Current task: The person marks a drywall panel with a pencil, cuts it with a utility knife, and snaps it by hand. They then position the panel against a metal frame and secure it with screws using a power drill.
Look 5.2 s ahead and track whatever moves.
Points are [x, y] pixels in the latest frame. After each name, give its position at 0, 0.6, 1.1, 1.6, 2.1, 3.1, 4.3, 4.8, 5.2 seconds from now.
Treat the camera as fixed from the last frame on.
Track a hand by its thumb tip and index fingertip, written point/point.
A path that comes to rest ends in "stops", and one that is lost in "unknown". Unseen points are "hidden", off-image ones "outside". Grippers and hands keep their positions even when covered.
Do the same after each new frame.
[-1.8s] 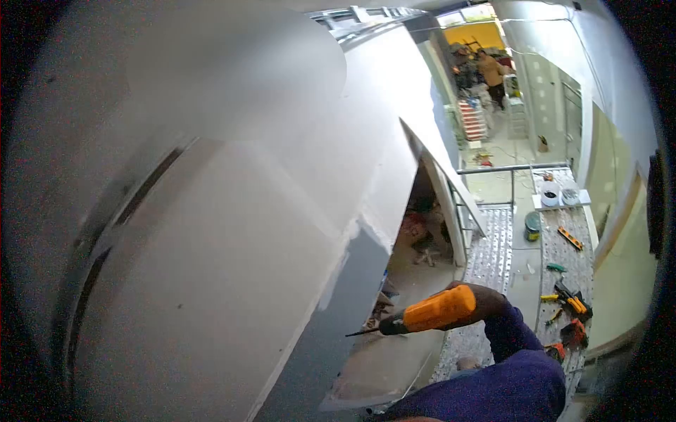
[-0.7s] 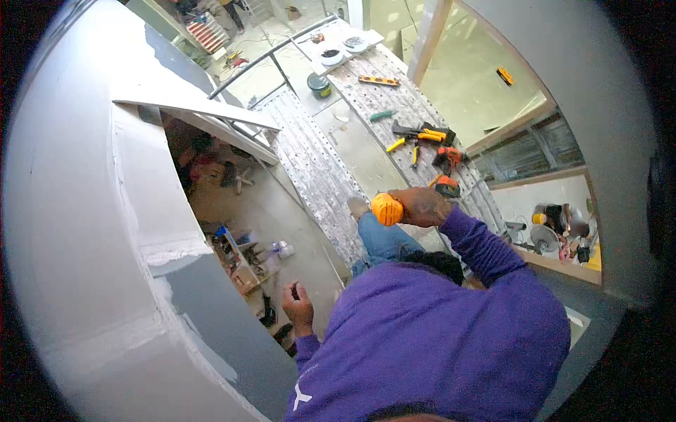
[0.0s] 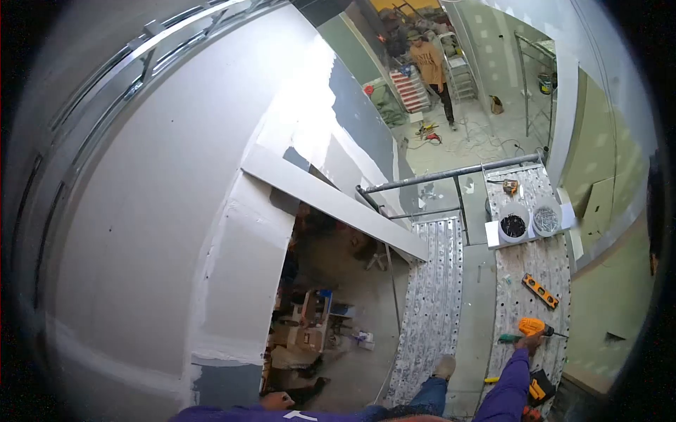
orange power drill: [534, 329] [538, 340] [538, 354] [538, 354] [538, 354] [538, 354] [538, 354] hidden hidden
long drywall strip: [338, 205] [338, 205] [338, 205] [338, 205] [338, 205] [338, 205] [327, 180] [217, 227] [178, 306]
left hand: [293, 402]/[289, 402] [317, 341]/[316, 342] [293, 194]/[294, 200] [294, 193]/[296, 200] [305, 202]/[301, 209] [302, 191]/[301, 200] [309, 189]/[310, 195] [181, 235]/[189, 236] [96, 274]/[86, 304]
right hand: [531, 338]/[542, 331] [523, 347]/[534, 336] [464, 307]/[476, 307] [450, 181]/[460, 176] [410, 135]/[411, 132] [442, 225]/[454, 218] [379, 179]/[375, 177] [364, 225]/[350, 218] [323, 187]/[319, 180]

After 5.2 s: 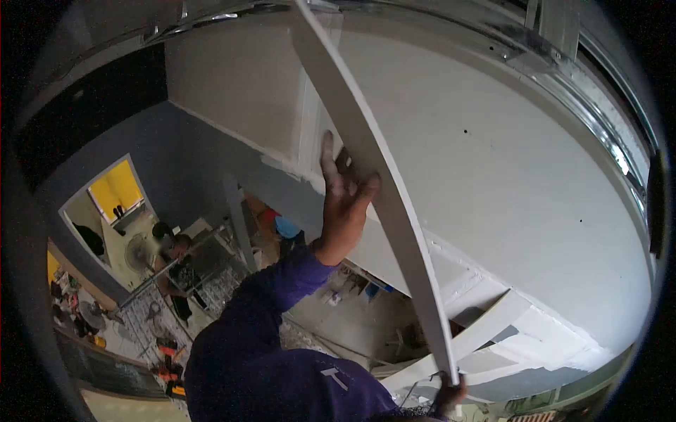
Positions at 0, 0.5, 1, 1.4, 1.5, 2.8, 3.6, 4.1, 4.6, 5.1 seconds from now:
long drywall strip: [386, 190] [447, 43] outside outside outside outside outside outside outside outside
left hand: [376, 177]/[342, 135] [362, 32]/outside unknown

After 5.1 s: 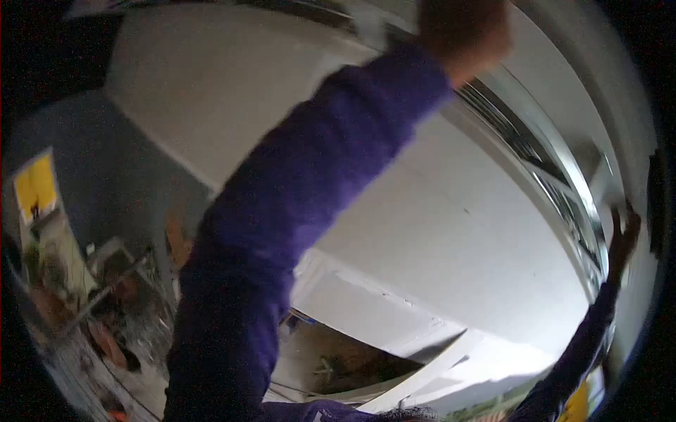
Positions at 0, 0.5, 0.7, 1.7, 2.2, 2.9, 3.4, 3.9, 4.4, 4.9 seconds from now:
long drywall strip: [555, 90] [530, 102] [544, 107] hidden hidden hidden [576, 163] [576, 163] [588, 199] [596, 167]
yellow pencil: hidden hidden hidden [128, 413] [128, 413] [135, 410] outside [537, 375] [589, 285] [594, 287]
left hand: [496, 11]/outside [476, 3]/outside [488, 13]/outside outside outside outside outside [569, 347]/[587, 339] [620, 248]/[631, 235] [605, 247]/[620, 239]
right hand: [617, 212]/[628, 202] [552, 299]/[572, 293] [458, 343]/[468, 332] [245, 392]/[233, 379] [148, 400]/[140, 392] [145, 408]/[139, 405] outside [516, 391]/[524, 387] [574, 291]/[587, 284] [578, 283]/[591, 278]

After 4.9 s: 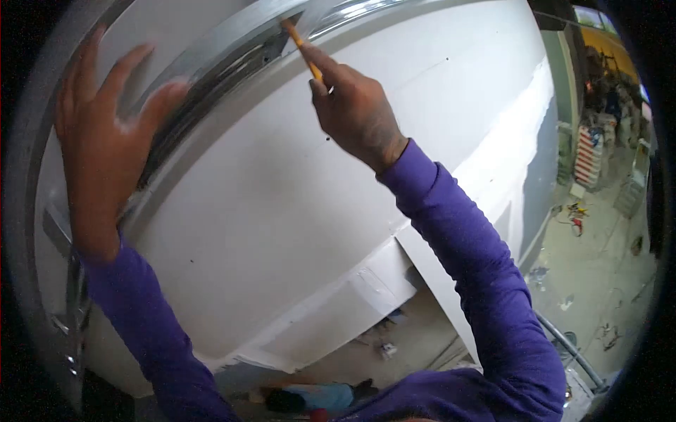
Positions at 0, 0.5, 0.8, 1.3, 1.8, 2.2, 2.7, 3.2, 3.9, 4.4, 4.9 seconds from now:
long drywall strip: [158, 37] [136, 27] [151, 7] [130, 104] [96, 171] [85, 188] [76, 246] [85, 204] [78, 165] [81, 204] [84, 224]
yellow pencil: [305, 53] [389, 63] [385, 12] [218, 143] [107, 246] [133, 270] [116, 332] [85, 337] [94, 338] [135, 354] [171, 364]
left hand: [155, 85]/[136, 39] [173, 92]/[153, 43] [185, 86]/[159, 39] [132, 111]/[96, 73] [35, 250]/[24, 229] [50, 246]/[34, 227] [45, 322]/[36, 309] [53, 326]/[43, 314] [58, 327]/[46, 318] unknown
right hand: [317, 85]/[309, 46] [391, 104]/[386, 75] [382, 61]/[377, 33] [297, 170]/[256, 142] [156, 267]/[124, 238] [184, 292]/[154, 271] [158, 336]/[128, 326] [109, 336]/[90, 329] [119, 336]/[101, 330] unknown

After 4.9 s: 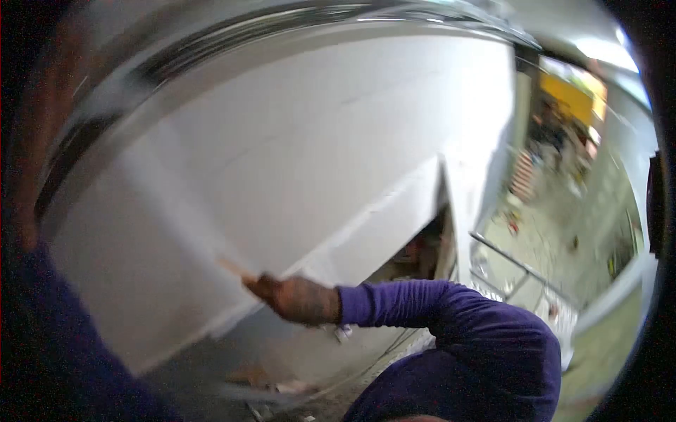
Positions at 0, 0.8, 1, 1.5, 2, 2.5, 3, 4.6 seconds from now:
long drywall strip: [158, 26] outside outside outside outside outside outside [560, 215]
yellow pencil: [239, 270] [485, 146] [511, 131] outside outside outside [557, 16] hidden

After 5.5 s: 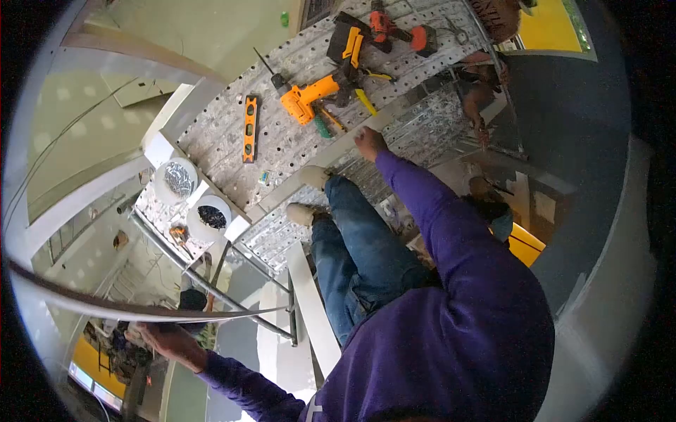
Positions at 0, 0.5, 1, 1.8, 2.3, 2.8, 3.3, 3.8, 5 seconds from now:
long drywall strip: [148, 313] [181, 227] [274, 182] [374, 46] [366, 46] [329, 80] [340, 65] [305, 65] [246, 228]
narrow drywall hand saw: hidden hidden hidden hidden hidden [436, 9] [420, 22] [425, 29] [312, 112]
left hand: [146, 320]/[141, 313] [168, 280]/[182, 283] [238, 212]/[234, 220] [361, 32]/[345, 42] [356, 32]/[340, 42] [352, 42]/[333, 54] [333, 47]/[315, 62] [302, 34]/[284, 58] [198, 170]/[215, 181]
right hand: [355, 137]/[362, 131] [394, 223]/[399, 221] [436, 199]/[443, 193] [405, 49]/[407, 41] [426, 38]/[426, 34] [440, 29]/[440, 23] [439, 41]/[439, 38] [438, 50]/[437, 47] [341, 161]/[343, 147]

